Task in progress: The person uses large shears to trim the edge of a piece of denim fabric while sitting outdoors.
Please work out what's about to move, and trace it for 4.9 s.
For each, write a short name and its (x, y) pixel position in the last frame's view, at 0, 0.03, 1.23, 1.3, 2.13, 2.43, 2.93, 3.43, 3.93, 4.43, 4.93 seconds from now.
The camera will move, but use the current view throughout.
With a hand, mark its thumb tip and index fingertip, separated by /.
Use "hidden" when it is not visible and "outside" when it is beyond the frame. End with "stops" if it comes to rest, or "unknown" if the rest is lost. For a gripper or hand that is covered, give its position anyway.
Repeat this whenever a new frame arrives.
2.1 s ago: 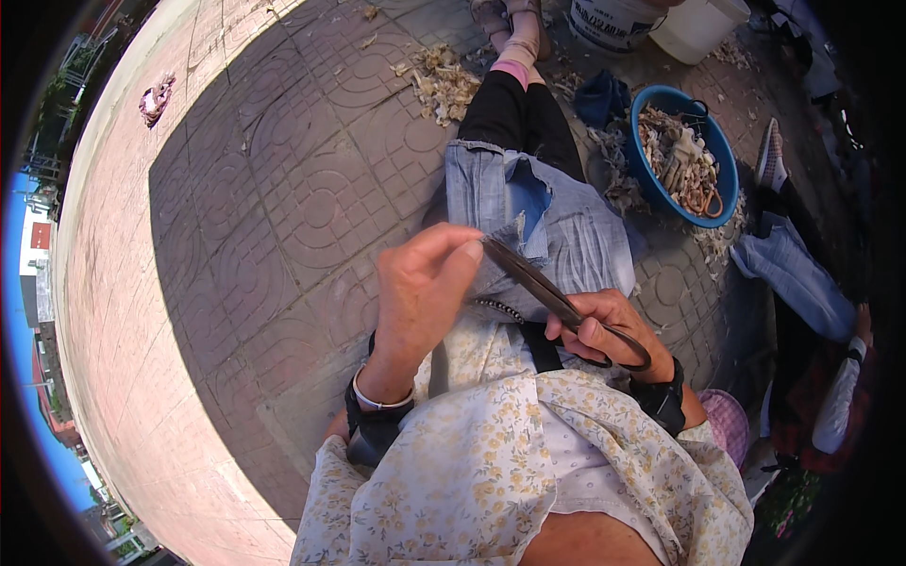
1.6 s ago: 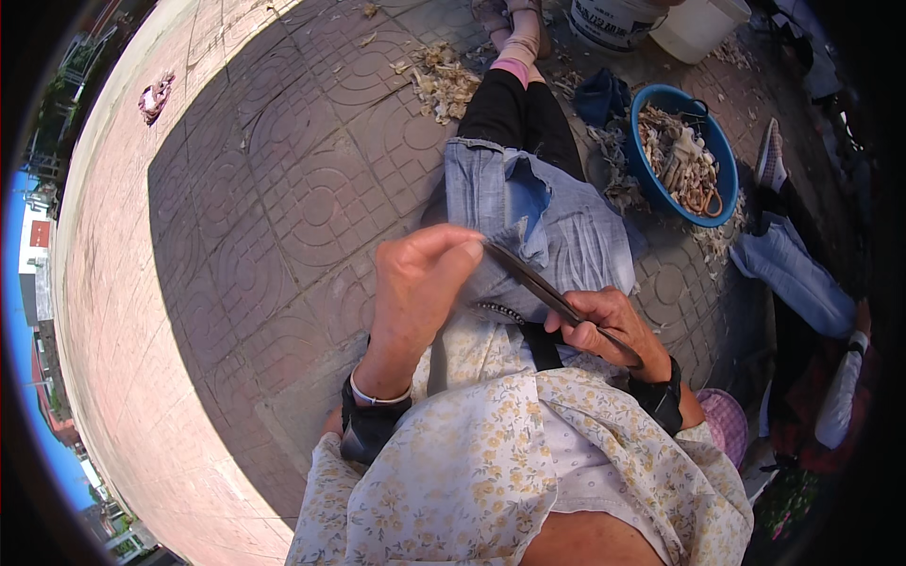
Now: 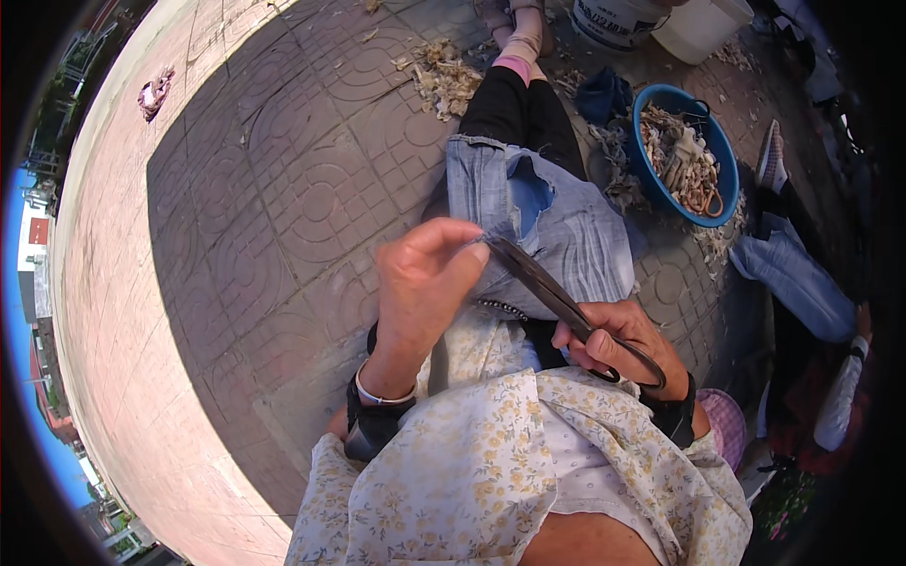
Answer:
large dark metal shears: (573, 317) (573, 314) (612, 253) (653, 204) (574, 305) (573, 307) (572, 305) (568, 307) (561, 309) (614, 249) (571, 306)
left hand: (483, 248)/(483, 235) (482, 247)/(484, 235) (542, 313)/(546, 309) (523, 289)/(528, 282) (482, 241)/(483, 229) (484, 242)/(483, 230) (480, 242)/(479, 232) (476, 239)/(472, 232) (478, 238)/(477, 233) (477, 239)/(479, 227) (482, 237)/(484, 225)
right hand: (592, 339)/(564, 348) (592, 337)/(565, 348) (646, 236)/(584, 272) (685, 209)/(617, 237) (593, 318)/(566, 341) (591, 321)/(561, 338) (587, 320)/(561, 337) (583, 315)/(561, 346) (577, 318)/(550, 346) (662, 255)/(582, 285) (593, 313)/(562, 341)

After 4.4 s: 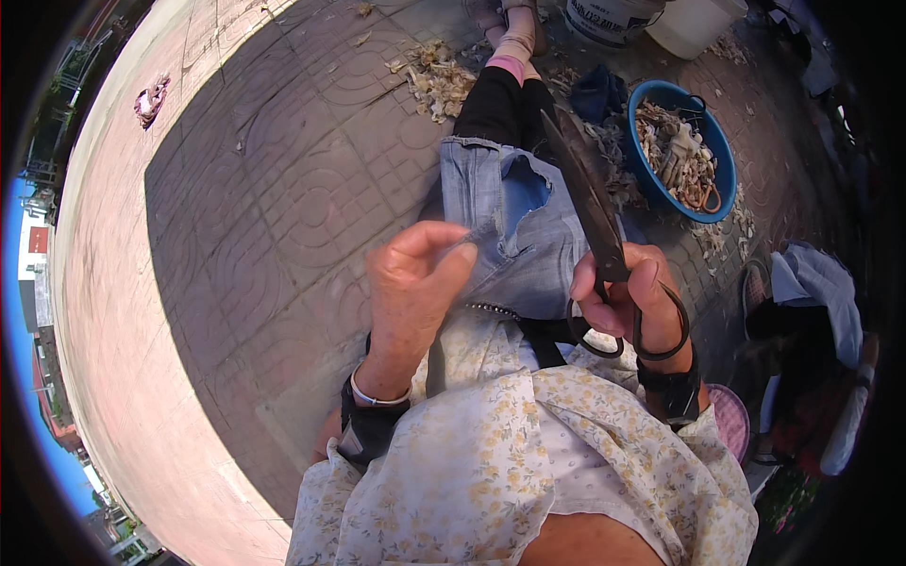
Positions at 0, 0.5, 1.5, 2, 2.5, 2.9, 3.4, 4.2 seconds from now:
large dark metal shears: (609, 258) (567, 314) (566, 312) (612, 207) (557, 297) (560, 297) (563, 296) (540, 295)
left hand: (471, 249)/(473, 236) (477, 247)/(478, 234) (468, 248)/(467, 241) (447, 237)/(451, 226) (459, 233)/(462, 217) (461, 238)/(461, 222) (465, 240)/(469, 228) (464, 223)/(466, 212)
right hand: (658, 263)/(578, 294) (589, 321)/(559, 349) (584, 315)/(558, 351) (647, 196)/(581, 230) (576, 303)/(550, 336) (575, 312)/(558, 336) (572, 312)/(562, 334) (561, 302)/(524, 326)

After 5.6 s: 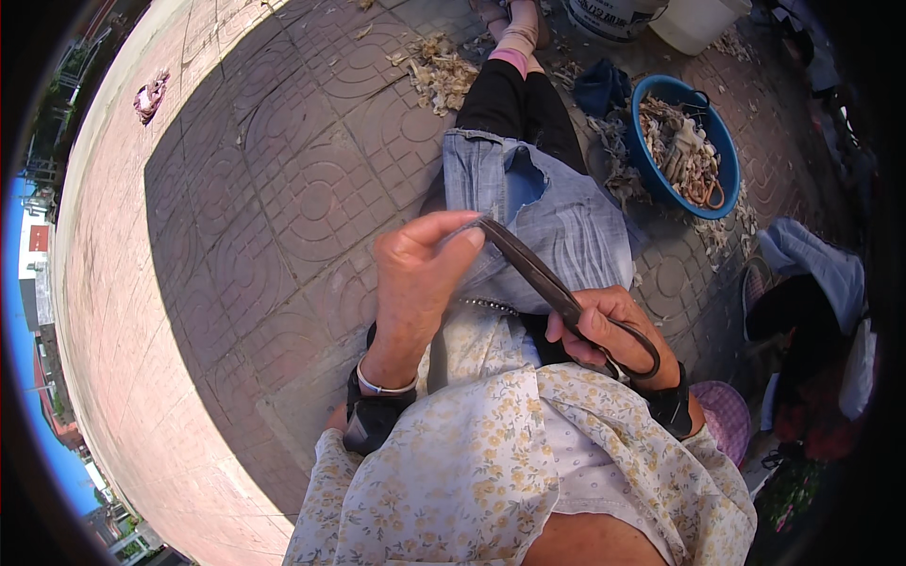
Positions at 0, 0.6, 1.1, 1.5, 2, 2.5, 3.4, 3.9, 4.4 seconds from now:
large dark metal shears: (568, 307) (567, 304) (583, 245) (594, 258) (571, 313) (572, 314) (603, 259) (571, 312) (573, 315)
left hand: (474, 236)/(479, 220) (471, 236)/(470, 220) (510, 249)/(510, 238) (478, 242)/(480, 228) (481, 244)/(485, 231) (477, 243)/(477, 228) (467, 249)/(470, 233) (479, 244)/(481, 228) (478, 248)/(480, 231)
right hand: (588, 313)/(562, 347) (585, 309)/(561, 343) (622, 227)/(560, 261) (632, 266)/(574, 295) (592, 325)/(563, 350) (590, 321)/(563, 349) (664, 276)/(573, 290) (602, 329)/(560, 343) (603, 330)/(563, 347)

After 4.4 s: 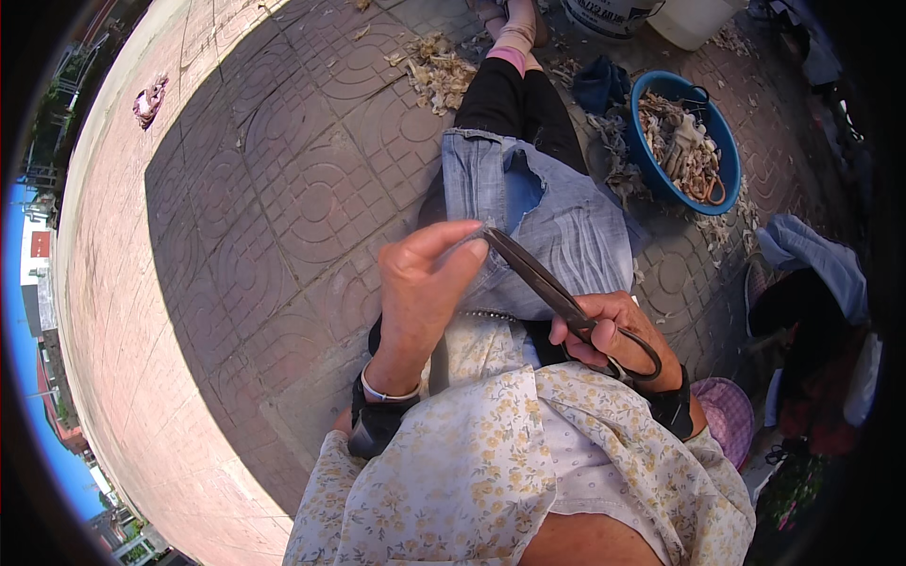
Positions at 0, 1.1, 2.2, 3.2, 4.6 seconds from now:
large dark metal shears: (573, 313) (572, 249) (589, 280) (633, 255) (589, 213)
blue denim piece with beaded trim: (535, 226) (521, 227) (544, 229) (548, 244) (562, 174)
left hand: (477, 247)/(479, 230) (451, 226)/(461, 218) (437, 268)/(443, 248) (522, 336)/(525, 325) (489, 231)/(506, 205)
right hand: (603, 328)/(563, 346) (576, 264)/(552, 280) (576, 310)/(588, 294) (620, 272)/(635, 260) (562, 211)/(570, 193)

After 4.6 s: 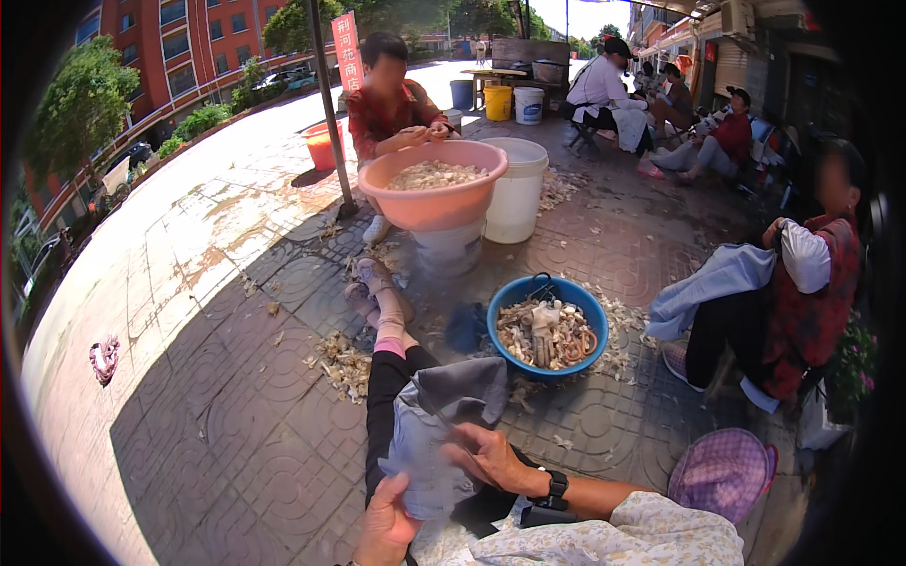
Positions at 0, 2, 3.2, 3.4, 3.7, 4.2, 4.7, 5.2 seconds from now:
large dark metal shears: (464, 441) (432, 442) (443, 463) (444, 463) (451, 460) (462, 461) (471, 454) (490, 483)
blue denim piece with beaded trim: (436, 427) (431, 413) (420, 425) (419, 425) (422, 423) (424, 427) (418, 445) (408, 451)
left hand: (404, 478)/(413, 459) (430, 473)/(433, 461) (436, 502)/(434, 482) (434, 502)/(431, 482) (428, 496)/(424, 476) (421, 487)/(406, 480) (426, 484)/(412, 470) (425, 492)/(416, 479)
right hand: (444, 450)/(449, 435) (431, 457)/(432, 441) (434, 475)/(434, 456) (434, 477)/(436, 457) (439, 477)/(441, 457) (454, 482)/(449, 453) (479, 470)/(464, 468) (502, 486)/(489, 500)

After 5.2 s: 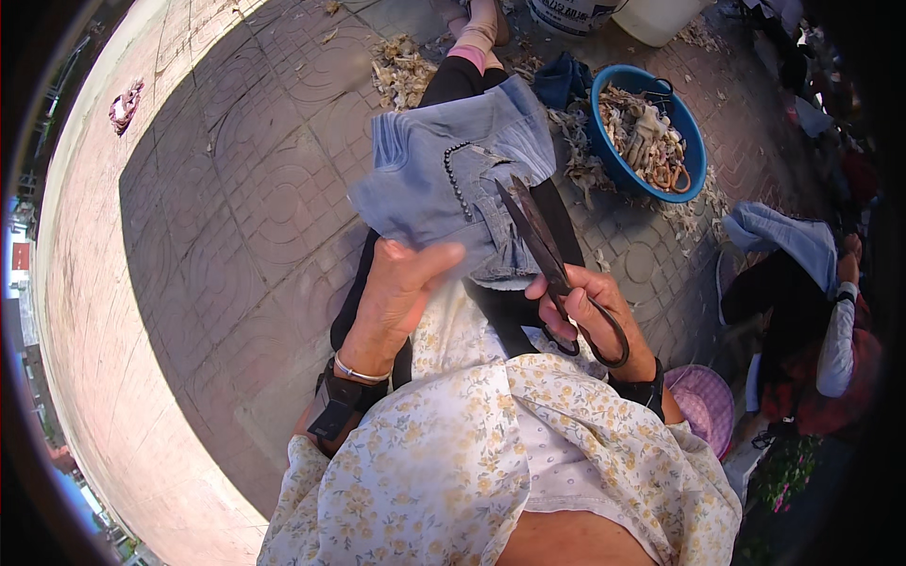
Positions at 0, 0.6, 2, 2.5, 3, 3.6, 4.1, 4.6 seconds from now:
large dark metal shears: (553, 275) (558, 288) (553, 299) (549, 291) (550, 273) (549, 294) (532, 283) (538, 278)
left hand: (458, 247)/(452, 224) (459, 229)/(458, 204) (470, 235)/(463, 198) (490, 248)/(480, 204) (453, 226)/(444, 189) (462, 230)/(451, 189) (470, 239)/(460, 194) (446, 234)/(427, 178)
right hand: (573, 289)/(535, 298) (576, 307)/(542, 316) (573, 318)/(540, 330) (579, 301)/(538, 309) (582, 288)/(534, 305) (571, 313)/(540, 330) (563, 300)/(522, 302) (564, 288)/(528, 306)

